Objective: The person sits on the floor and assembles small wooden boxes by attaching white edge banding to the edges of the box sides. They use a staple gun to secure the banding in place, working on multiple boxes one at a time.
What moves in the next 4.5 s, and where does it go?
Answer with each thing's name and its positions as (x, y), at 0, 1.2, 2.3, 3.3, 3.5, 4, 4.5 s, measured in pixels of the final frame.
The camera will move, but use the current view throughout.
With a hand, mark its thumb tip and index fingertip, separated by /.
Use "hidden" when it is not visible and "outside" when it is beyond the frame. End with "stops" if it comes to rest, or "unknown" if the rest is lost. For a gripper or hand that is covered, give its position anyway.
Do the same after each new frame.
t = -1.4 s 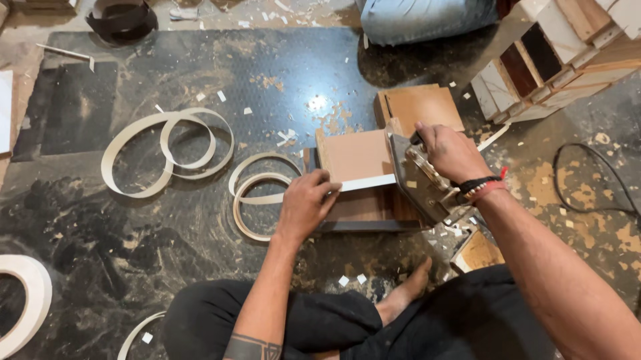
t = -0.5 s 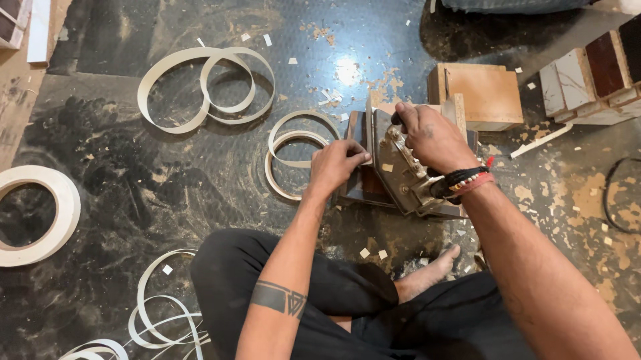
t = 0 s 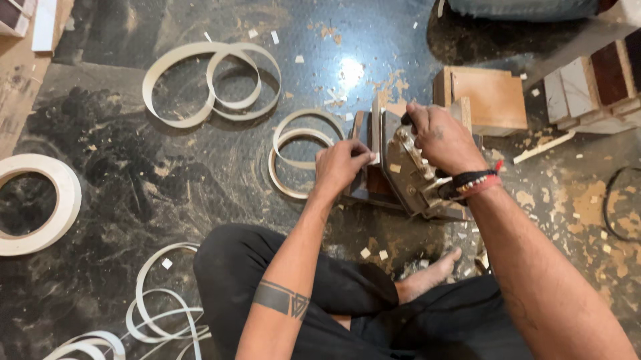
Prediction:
metal clothes iron: (414, 165) (434, 180) (432, 180) (615, 322) outside (520, 265) (532, 265)
small open wooden box with white edging: (421, 130) (421, 130) (443, 142) (477, 147) (487, 153) (464, 147) (449, 146)
left hand: (372, 155)/(366, 156) (364, 168)/(365, 151) (368, 159)/(372, 146) (416, 174)/(422, 159) (419, 178)/(427, 162) (393, 179)/(399, 165) (392, 183)/(396, 168)
right hand: (409, 101)/(414, 127) (436, 123)/(439, 144) (430, 138)/(420, 130) unknown

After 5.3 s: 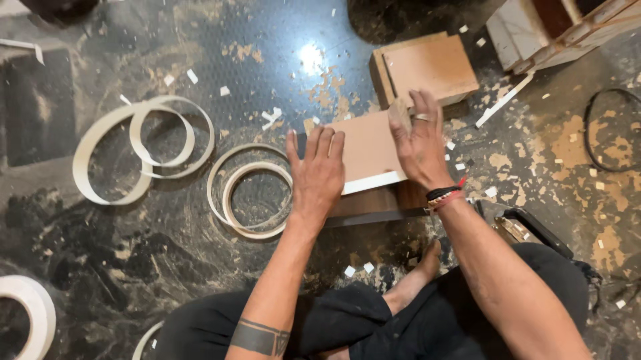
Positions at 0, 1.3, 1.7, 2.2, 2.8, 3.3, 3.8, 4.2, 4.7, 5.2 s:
left hand: (339, 157)/(338, 132) (360, 193)/(351, 160) (364, 192)/(352, 155) (364, 193)/(354, 166) (362, 194)/(354, 169) (361, 193)/(354, 171) (361, 192)/(353, 172) (365, 194)/(358, 171) (360, 196)/(359, 171) (356, 197)/(352, 175)
right hand: (386, 123)/(403, 91) (390, 155)/(399, 112) (440, 139)/(425, 126) (431, 166)/(430, 163) (422, 171)/(435, 167) (429, 170)/(430, 163) (441, 162)/(432, 149) (420, 164)/(434, 135) (419, 160)/(420, 136) (396, 202)/(404, 157)

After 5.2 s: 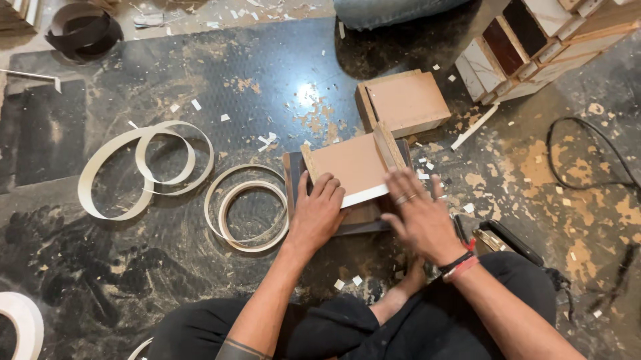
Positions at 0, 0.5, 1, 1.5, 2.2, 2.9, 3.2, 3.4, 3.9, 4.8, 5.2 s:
metal clothes iron: (498, 240) (498, 240) (498, 240) (498, 240) (498, 240) (498, 240) (498, 240) (498, 240) (492, 240) (445, 179) (407, 185)
small open wooden box with white edging: (351, 167) (350, 168) (360, 159) (359, 159) (359, 149) (360, 151) (360, 150) (355, 146) (356, 149) (354, 150) (349, 151)
left hand: (346, 213)/(341, 192) (318, 215)/(331, 186) (337, 200)/(343, 182) (262, 205)/(263, 201) (372, 200)/(378, 184) (369, 200)/(373, 188) (368, 200)/(373, 188) (365, 198)/(373, 187) (365, 197)/(374, 187) (363, 197)/(373, 189) (355, 201)/(365, 190)
right hand: (381, 216)/(387, 174) (391, 190)/(417, 146) (378, 210)/(371, 191) (387, 205)/(377, 189) (388, 197)/(390, 183) (399, 194)/(396, 180) (401, 193)/(399, 180) (400, 188)/(398, 176) (496, 225)/(506, 225) (449, 140)/(452, 136) (397, 146)/(412, 140)

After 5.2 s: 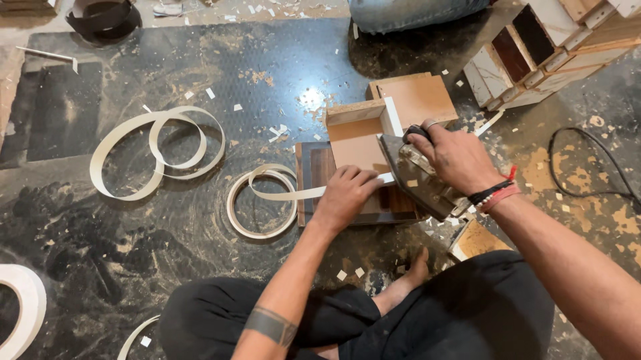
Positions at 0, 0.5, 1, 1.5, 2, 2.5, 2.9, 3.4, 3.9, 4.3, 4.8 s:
metal clothes iron: (421, 176) (377, 186) (375, 188) (375, 187) (374, 188) (375, 189) (420, 181) (397, 183) (375, 188) (427, 175) (358, 190)
left hand: (366, 192)/(376, 182) (337, 189)/(337, 183) (344, 186)/(336, 190) (340, 183)/(336, 183) (333, 200)/(327, 200) (325, 191)/(324, 177) (349, 193)/(346, 182) (333, 182)/(336, 175) (321, 179)/(323, 171) (344, 187)/(346, 178) (301, 173)/(305, 163)
right hand: (411, 139)/(425, 135) (364, 148)/(379, 146) (360, 150)/(379, 146) (361, 149)/(379, 144) (359, 147)/(378, 146) (360, 147)/(380, 148) (412, 139)/(431, 140) (389, 144)/(405, 145) (364, 155)/(376, 150) (418, 135)/(436, 134) (344, 160)/(358, 153)

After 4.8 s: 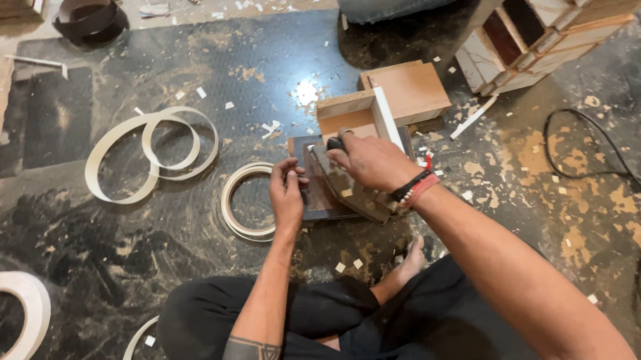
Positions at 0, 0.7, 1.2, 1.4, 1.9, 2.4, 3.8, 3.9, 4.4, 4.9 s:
metal clothes iron: (351, 182) (570, 185) (588, 239) (497, 219) stops
small open wooden box with white edging: (358, 130) (359, 138) (367, 140) stops
left hand: (295, 168)/(298, 158) (344, 183)/(344, 170) (349, 184)/(349, 171) (342, 187)/(343, 174) (341, 188)/(341, 176) (340, 189)/(340, 176) (348, 181)/(345, 180) stops
right hand: (335, 153)/(350, 145) (550, 176)/(570, 168) (576, 215)/(590, 211) (497, 208)/(506, 206) (531, 261)/(561, 260) (570, 270)/(590, 256) (419, 140)/(417, 141) (419, 154)/(416, 157) (415, 162)/(416, 166) (411, 168)/(416, 169)

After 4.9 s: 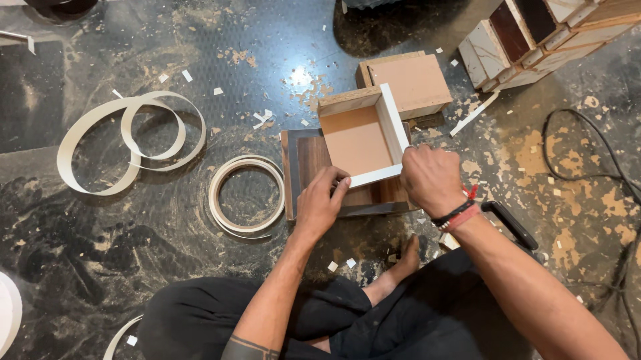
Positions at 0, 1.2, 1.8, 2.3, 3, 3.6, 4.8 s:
small open wooden box with white edging: (363, 139) (363, 136) (360, 136) (361, 136) (363, 133) (360, 146) (346, 148)
left hand: (348, 179)/(344, 180) (345, 178)/(342, 177) (343, 178)/(340, 177) (344, 178)/(341, 177) (342, 178)/(339, 177) (358, 195)/(352, 194) (322, 186)/(326, 171)
right hand: (411, 168)/(416, 168) (414, 157)/(418, 157) (413, 155)/(408, 152) (409, 153)/(406, 154) (346, 171)/(345, 140) (404, 151)/(426, 132) (429, 150)/(428, 152)

